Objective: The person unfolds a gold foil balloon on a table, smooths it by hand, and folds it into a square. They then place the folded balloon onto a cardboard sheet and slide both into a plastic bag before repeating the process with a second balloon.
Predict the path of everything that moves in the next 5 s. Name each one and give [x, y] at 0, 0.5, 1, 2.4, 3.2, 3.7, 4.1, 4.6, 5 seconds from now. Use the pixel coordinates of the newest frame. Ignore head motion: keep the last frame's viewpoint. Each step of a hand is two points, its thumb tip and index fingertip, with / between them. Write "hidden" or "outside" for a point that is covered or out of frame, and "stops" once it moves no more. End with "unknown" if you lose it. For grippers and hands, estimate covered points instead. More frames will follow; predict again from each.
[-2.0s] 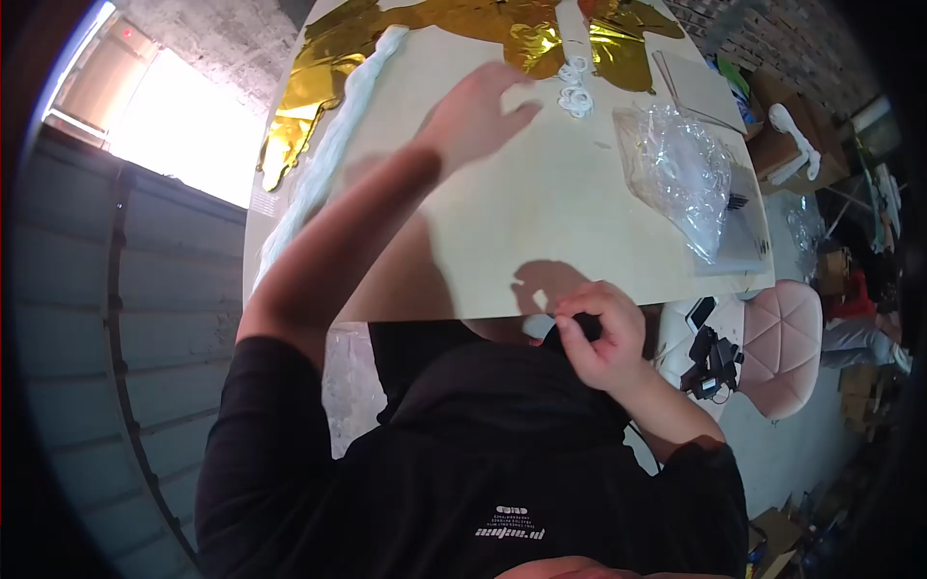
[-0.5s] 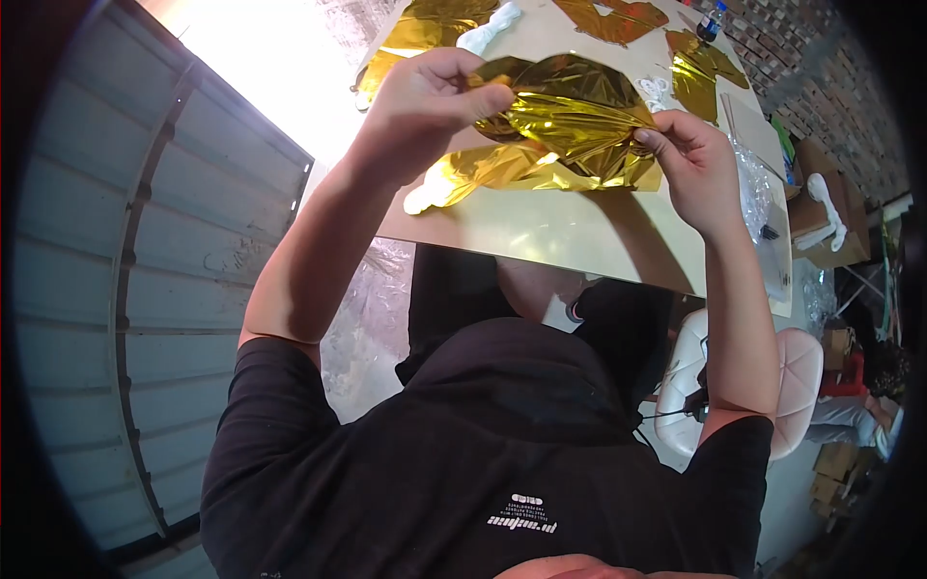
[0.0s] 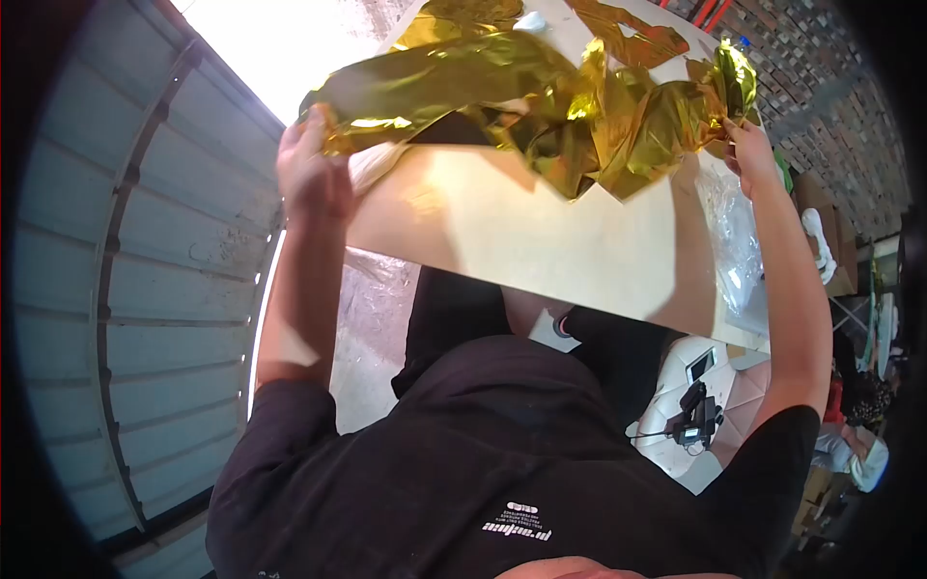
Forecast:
gold foil letter A balloon: [442, 90] [450, 94] [389, 155] [570, 108] [587, 179] [603, 215] stops
gold foil letter balloon: [659, 123] outside [639, 16] [621, 54] stops
left hand: [313, 109]/[322, 103] [290, 174]/[298, 162] [308, 227]/[304, 208] [476, 117]/[484, 118] [515, 212]/[526, 163] [655, 152]/[661, 133] [716, 154]/[714, 144] [718, 148]/[715, 144] [718, 143]/[709, 135]
right hand: [724, 115]/[718, 119] outside [670, 25]/[667, 23] [725, 199]/[731, 179] [626, 299]/[650, 248] [719, 281]/[736, 247] [787, 257]/[793, 240] [762, 175]/[761, 172] [746, 166]/[747, 160]

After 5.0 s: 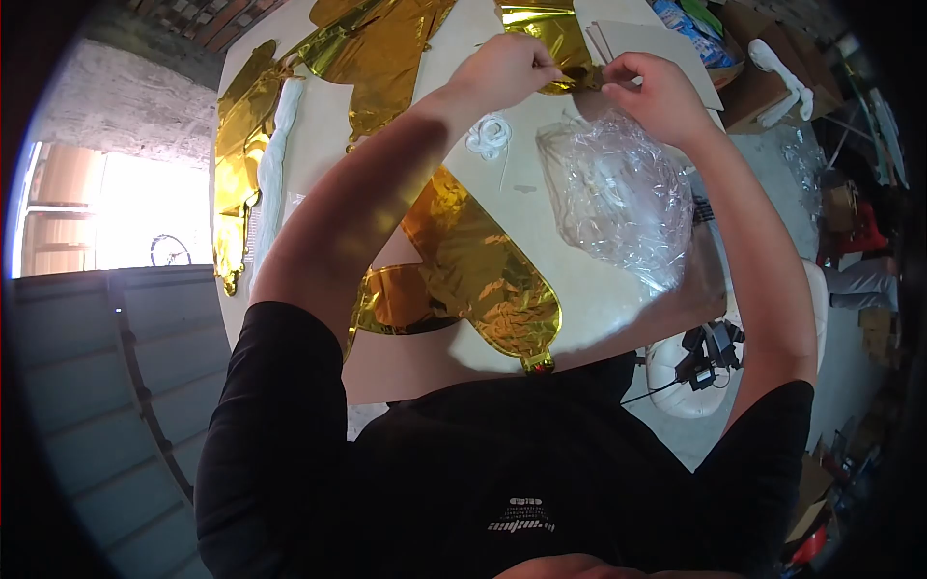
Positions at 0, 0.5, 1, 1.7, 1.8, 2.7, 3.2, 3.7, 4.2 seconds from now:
left hand: [555, 76]/[541, 70] [557, 50]/[544, 51] [543, 41]/[531, 17] [572, 65]/[573, 34] [563, 66]/[565, 40] [569, 75]/[558, 67] [563, 66]/[554, 60] [562, 55]/[551, 56] [559, 42]/[547, 42]
right hand: [610, 87]/[609, 73] [584, 67]/[588, 53] [590, 68]/[592, 60] [587, 74]/[596, 62] [586, 75]/[595, 63] [590, 73]/[599, 65] [597, 90]/[594, 63] [596, 93]/[584, 66] [593, 104]/[592, 93]

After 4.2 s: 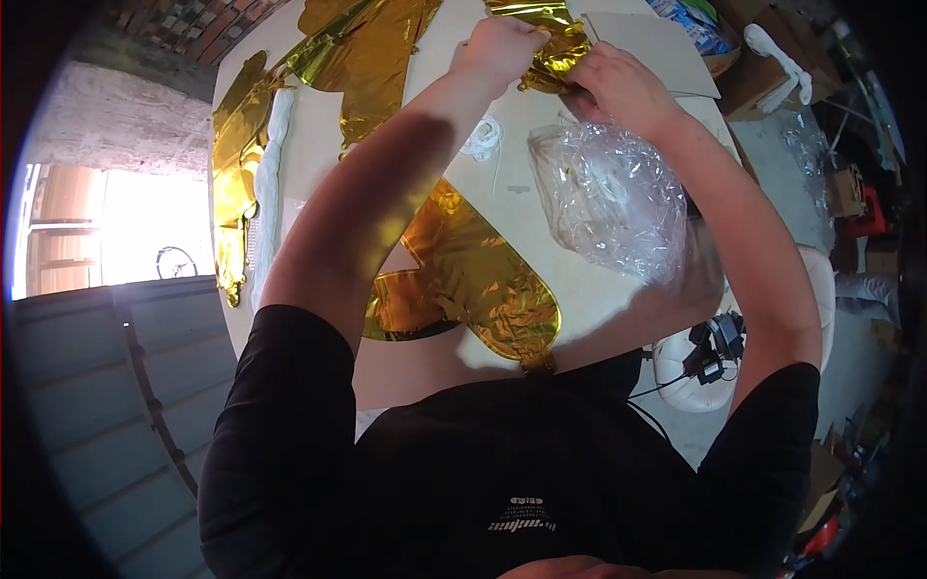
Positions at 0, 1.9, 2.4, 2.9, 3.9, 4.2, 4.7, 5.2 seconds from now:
long gold foil letter balloon: [556, 41] hidden hidden [352, 309] [432, 284] [435, 287] [442, 282] [438, 289]

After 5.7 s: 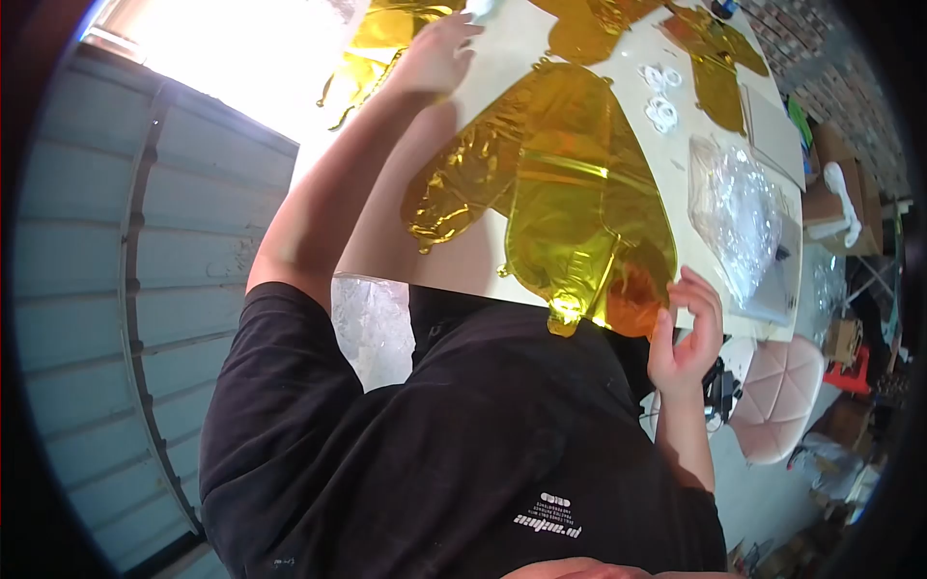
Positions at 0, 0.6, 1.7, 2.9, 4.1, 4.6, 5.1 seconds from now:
wide gold foil letter balloon: [380, 43] [378, 43] [348, 51] [343, 76] hidden hidden hidden
left hand: [471, 52]/[482, 24] [355, 76]/[351, 73] [331, 98]/[328, 103] [333, 77]/[331, 74] unknown
right hand: [666, 309]/[674, 295] [580, 271]/[584, 267] [360, 111]/[359, 96] [359, 102]/[353, 68] unknown

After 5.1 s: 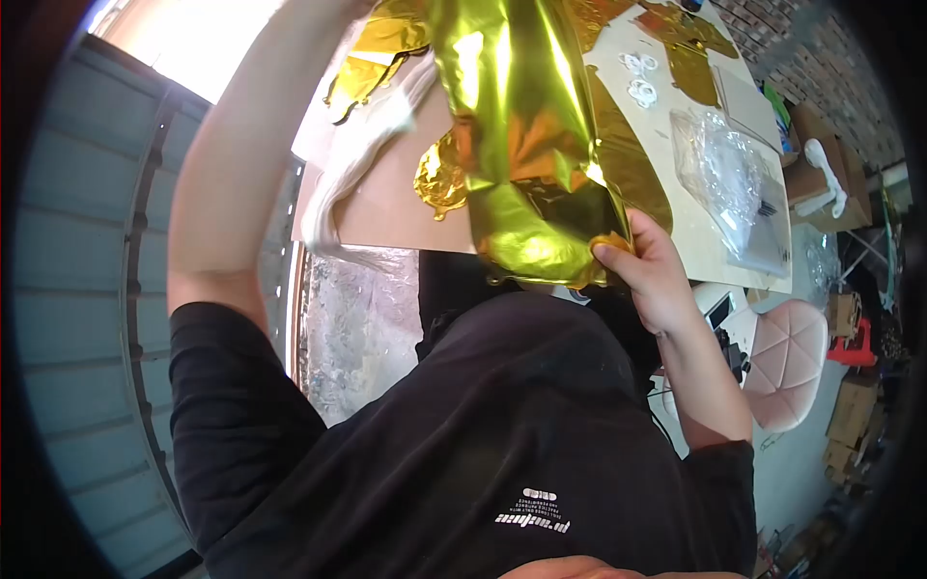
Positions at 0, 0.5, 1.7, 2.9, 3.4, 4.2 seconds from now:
wide gold foil letter balloon: hidden [592, 168] [589, 177] [596, 188] stops

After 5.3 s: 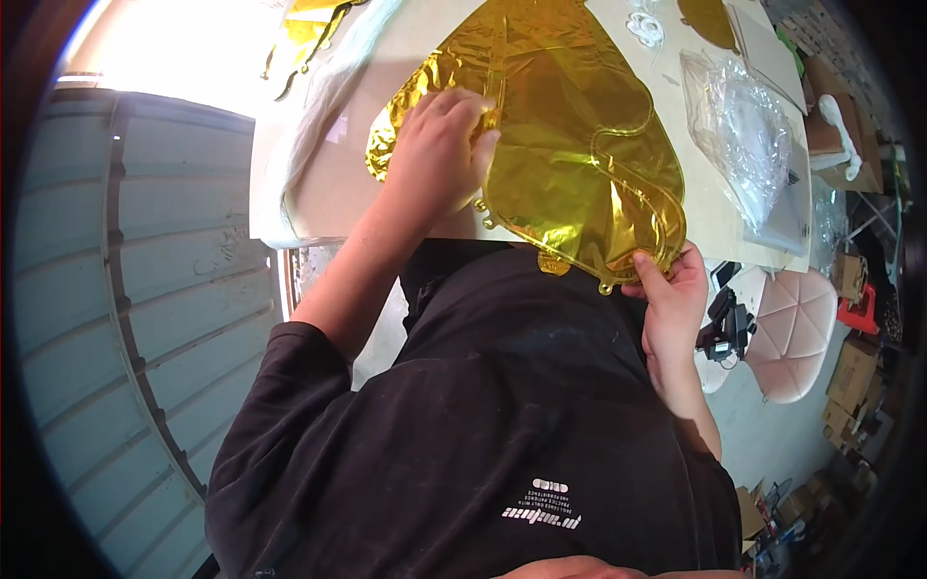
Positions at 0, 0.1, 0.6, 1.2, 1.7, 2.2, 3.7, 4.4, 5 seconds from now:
wide gold foil letter balloon: [577, 148] [577, 144] [580, 143] [588, 138] [587, 137] [588, 142] [573, 138] [576, 133] [573, 128]
left hand: [491, 134]/[488, 107] [493, 137]/[490, 109] [507, 139]/[504, 108] [508, 137]/[504, 103] [509, 137]/[506, 104] [529, 151]/[536, 121] [514, 144]/[535, 121] [532, 168]/[536, 121] [531, 169]/[533, 119]
right hand: [641, 252]/[654, 236] [641, 251]/[653, 234] [639, 254]/[652, 233] [647, 246]/[658, 229] [648, 241]/[658, 223] [650, 242]/[660, 225] [564, 265]/[572, 216] [650, 124]/[678, 121] [628, 117]/[655, 104]

